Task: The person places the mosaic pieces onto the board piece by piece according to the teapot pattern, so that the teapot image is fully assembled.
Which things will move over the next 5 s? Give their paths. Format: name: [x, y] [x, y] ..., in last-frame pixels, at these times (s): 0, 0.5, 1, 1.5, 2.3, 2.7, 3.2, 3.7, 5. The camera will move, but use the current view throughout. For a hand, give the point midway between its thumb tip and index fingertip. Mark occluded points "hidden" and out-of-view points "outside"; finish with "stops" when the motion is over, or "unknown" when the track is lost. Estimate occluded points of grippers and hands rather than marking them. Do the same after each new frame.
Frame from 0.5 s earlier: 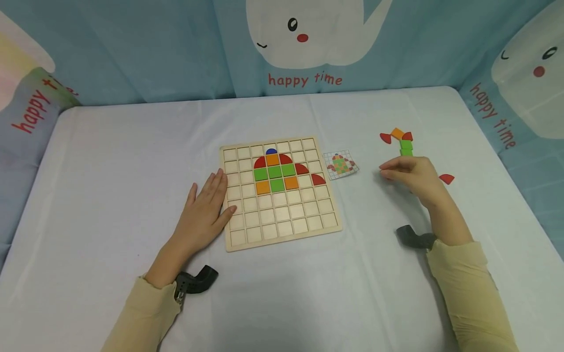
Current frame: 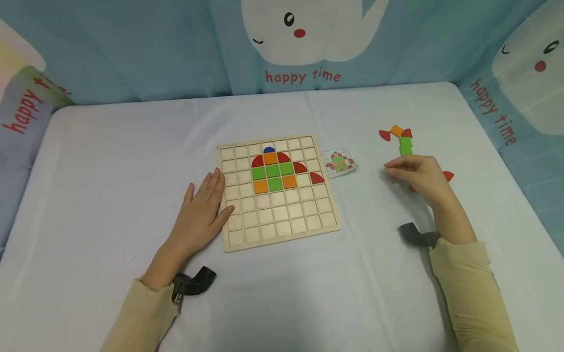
green square tile: [406, 151] [406, 151] [406, 151] [406, 151] [406, 151] [405, 150] [403, 151] [403, 151] [413, 138]
right hand: [383, 168] [392, 166] [401, 165] [411, 163] [409, 148] [406, 149] [404, 152] [403, 152] [411, 136]

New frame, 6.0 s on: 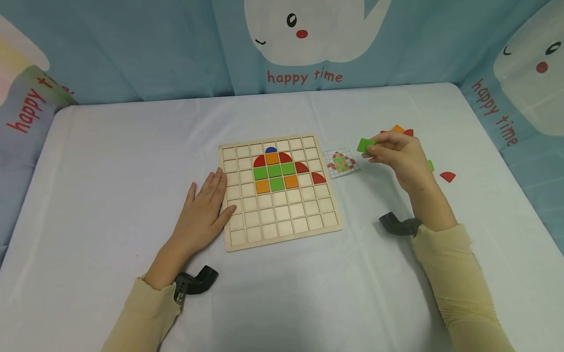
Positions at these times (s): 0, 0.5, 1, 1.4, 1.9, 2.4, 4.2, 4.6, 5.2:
green square tile: [366, 146] [346, 156] [319, 172] [296, 186] [276, 197] [269, 199] [264, 200] stops
right hand: [366, 145] [345, 154] [316, 169] [293, 184] [272, 195] [265, 197] stops

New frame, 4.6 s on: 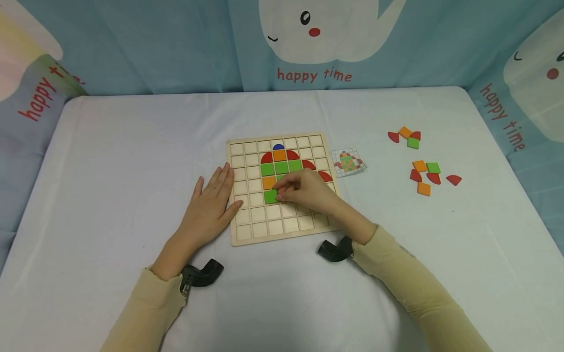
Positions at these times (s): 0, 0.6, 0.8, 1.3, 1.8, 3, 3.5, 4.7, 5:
right hand: [269, 195] [271, 194] [277, 192] [313, 185] [356, 173] [425, 160] [424, 165] [420, 166] [419, 168]

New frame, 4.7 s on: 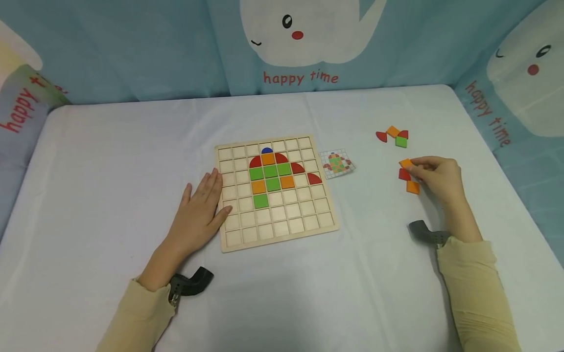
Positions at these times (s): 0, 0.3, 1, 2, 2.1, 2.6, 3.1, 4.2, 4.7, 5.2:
orange square tile: [406, 164] [405, 165] [406, 168] [409, 166] [410, 165] [410, 162] [406, 161] [393, 165] [386, 167] [372, 171]
right hand: [409, 165] [408, 166] [408, 170] [408, 164] [409, 163] [407, 160] [406, 159] [391, 164] [386, 165] [370, 171]

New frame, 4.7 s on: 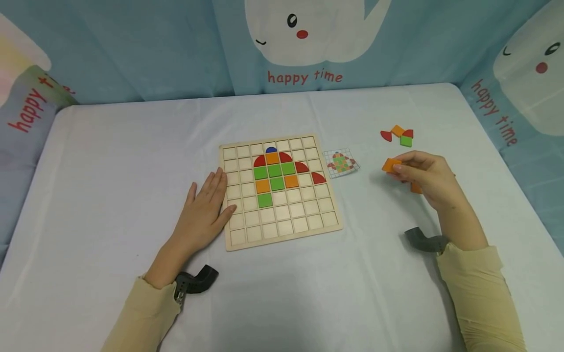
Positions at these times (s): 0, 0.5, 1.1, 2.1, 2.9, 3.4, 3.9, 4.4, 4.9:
orange square tile: [391, 166] [377, 170] [354, 172] [301, 185] [283, 194] [284, 194] [281, 197] stops
right hand: [390, 165] [374, 170] [351, 171] [296, 184] [278, 193] [280, 194] [279, 194] stops

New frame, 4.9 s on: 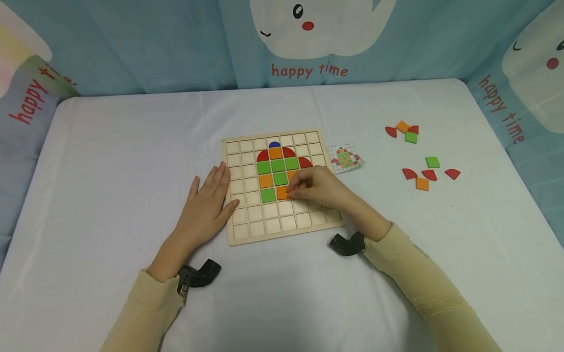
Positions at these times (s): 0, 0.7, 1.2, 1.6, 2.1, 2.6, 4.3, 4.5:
right hand: [283, 194] [284, 197] [283, 193] [283, 191] [308, 187] [347, 175] [426, 153] [429, 154]

